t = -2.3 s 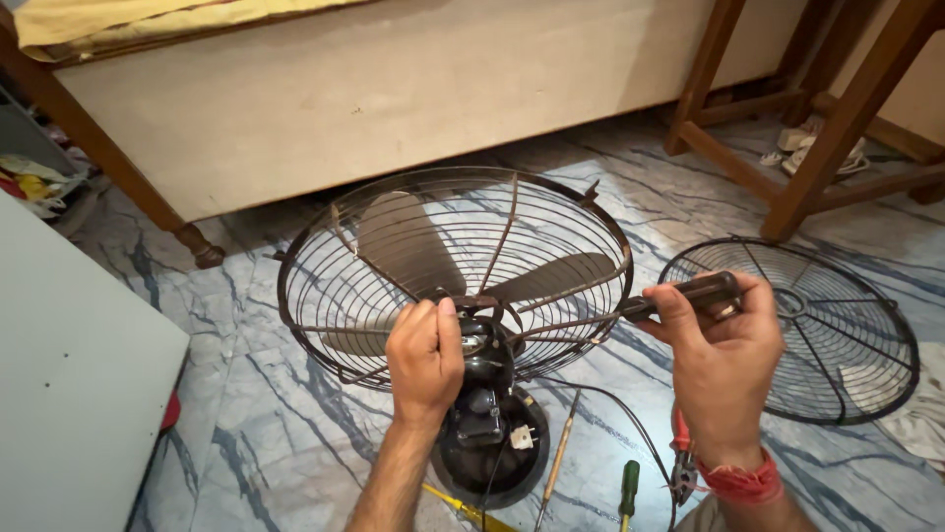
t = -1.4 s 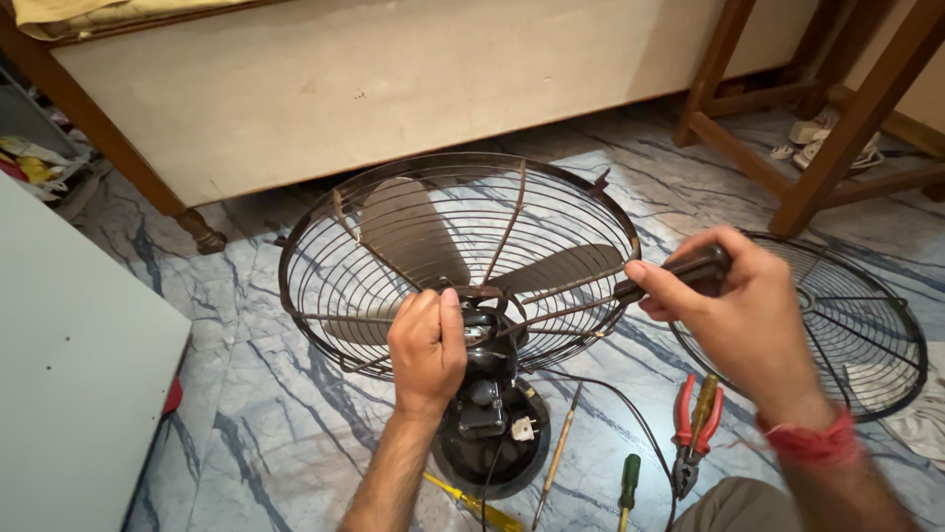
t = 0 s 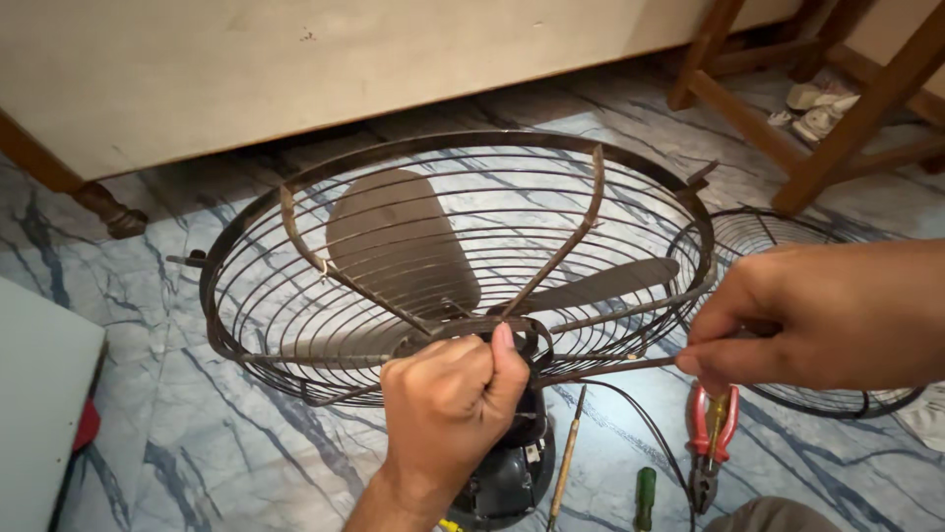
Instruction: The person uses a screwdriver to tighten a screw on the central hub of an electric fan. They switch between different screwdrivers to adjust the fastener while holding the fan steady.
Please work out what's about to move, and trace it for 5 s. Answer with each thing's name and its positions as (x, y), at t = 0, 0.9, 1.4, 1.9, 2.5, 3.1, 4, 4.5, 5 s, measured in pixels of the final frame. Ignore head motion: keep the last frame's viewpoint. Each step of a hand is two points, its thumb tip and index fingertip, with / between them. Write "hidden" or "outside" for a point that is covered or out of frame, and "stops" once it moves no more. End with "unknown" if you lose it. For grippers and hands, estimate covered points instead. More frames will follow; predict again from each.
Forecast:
black-handled screwdriver: (664, 361) (606, 335) (761, 281) (800, 373) (826, 401) (896, 492) (827, 455) (773, 357) (748, 345)
black electric table fan: (480, 331) (496, 349) (493, 353) (497, 349) (501, 351) (521, 353) (488, 358) (494, 354) (500, 352)
left hand: (508, 326)/(477, 386) (505, 324)/(483, 374) (496, 323)/(490, 350) (490, 328)/(485, 331) (474, 317)/(477, 324) (471, 320)/(475, 335) (513, 331)/(479, 340) (477, 328)/(475, 339) (479, 328)/(479, 339)
right hand: (708, 370)/(737, 396) (719, 363)/(670, 300) (779, 317)/(805, 251) (896, 369)/(915, 319) (898, 394)/outside outside outside (888, 335)/outside (848, 341)/outside

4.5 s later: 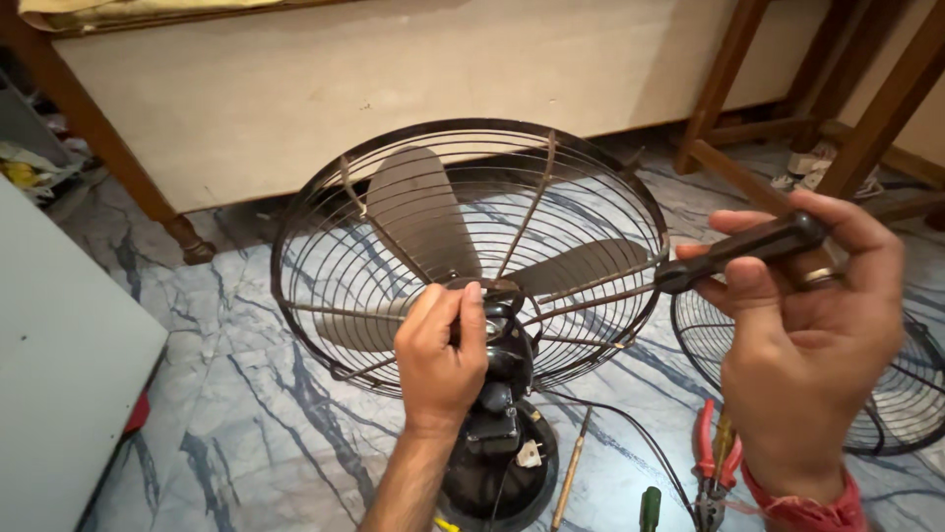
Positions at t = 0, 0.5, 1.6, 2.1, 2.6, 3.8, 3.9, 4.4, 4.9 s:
black-handled screwdriver: (673, 278) (664, 280) (650, 269) (639, 259) (685, 259) (647, 257) (647, 252) (641, 242) (631, 238)
right hand: (739, 250)/(799, 197) (730, 269)/(782, 215) (703, 218)/(732, 175) (698, 219)/(737, 169) (759, 205)/(802, 185) (715, 207)/(720, 176) (716, 191)/(718, 169) (677, 180)/(688, 134) (684, 190)/(684, 127)

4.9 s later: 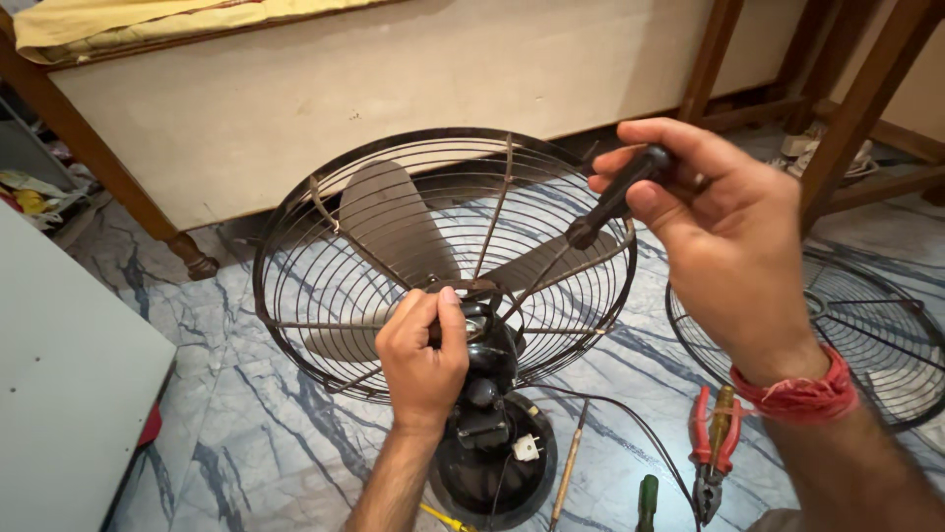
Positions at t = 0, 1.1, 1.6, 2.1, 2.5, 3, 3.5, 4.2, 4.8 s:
black-handled screwdriver: (583, 233) (604, 239) (631, 247) (629, 258) (623, 261) (617, 260) (607, 249) (618, 252) (616, 286)
right hand: (627, 186)/(624, 127) (624, 203)/(651, 151) (658, 214)/(696, 170) (656, 232)/(695, 186) (650, 235)/(688, 190) (665, 208)/(678, 174) (653, 213)/(652, 184) (655, 204)/(656, 182) (599, 279)/(620, 298)

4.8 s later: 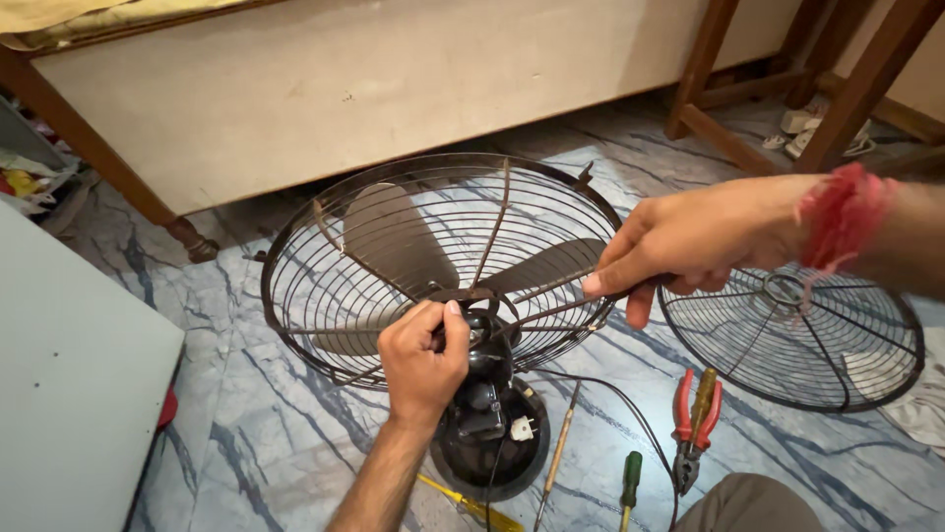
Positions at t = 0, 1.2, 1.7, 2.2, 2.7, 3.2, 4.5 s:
black-handled screwdriver: (608, 293) (560, 298) (549, 301) (548, 286) (588, 254) stops
left hand: (453, 302)/(447, 331) (453, 299)/(445, 328) (451, 298)/(449, 323) (534, 315)/(534, 302) (461, 293)/(470, 296) (433, 303)/(452, 317) (431, 305)/(447, 314)
right hand: (593, 288)/(612, 302) (625, 291)/(607, 286) (609, 292)/(573, 278) (593, 278)/(576, 263) (606, 224)/(609, 194) (620, 210)/(620, 188) (604, 221)/(602, 175)

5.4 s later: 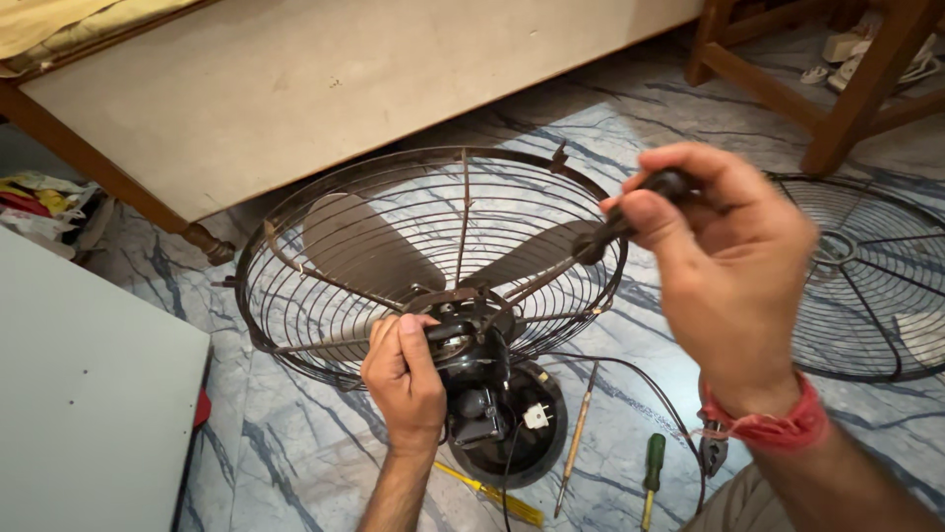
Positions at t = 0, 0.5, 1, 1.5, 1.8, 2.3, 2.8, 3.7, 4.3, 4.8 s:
black-handled screwdriver: (589, 248) (591, 260) (592, 269) (589, 275) (577, 282) (574, 275) (563, 272) (540, 287) (541, 281) (544, 272)
right hand: (632, 194)/(643, 154) (634, 213)/(648, 175) (632, 212)/(650, 187) (633, 225)/(657, 198) (613, 231)/(643, 197) (620, 225)/(625, 199) (615, 237)/(596, 182) (573, 240)/(559, 190) (574, 237)/(587, 159) (579, 231)/(576, 170)

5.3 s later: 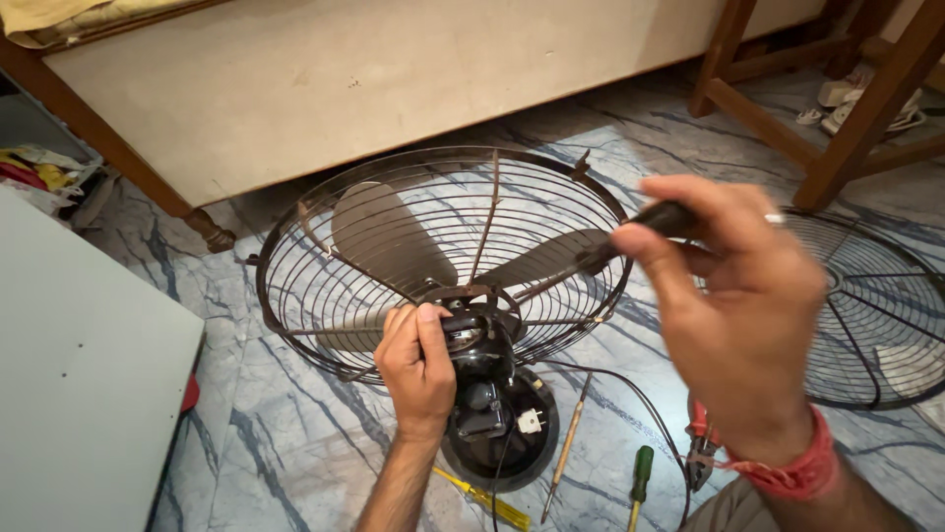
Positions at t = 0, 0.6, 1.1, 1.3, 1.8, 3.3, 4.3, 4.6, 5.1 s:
black-handled screwdriver: (594, 259) (629, 284) (628, 295) (627, 299) (674, 324) (604, 332) (568, 281) (568, 278) (576, 277)
right hand: (624, 231)/(647, 180) (686, 268)/(717, 248) (687, 279)/(701, 260) (677, 300)/(683, 265) (721, 312)/(735, 296) (644, 319)/(674, 282) (606, 250)/(623, 197) (610, 248)/(623, 200) (618, 250)/(619, 195)

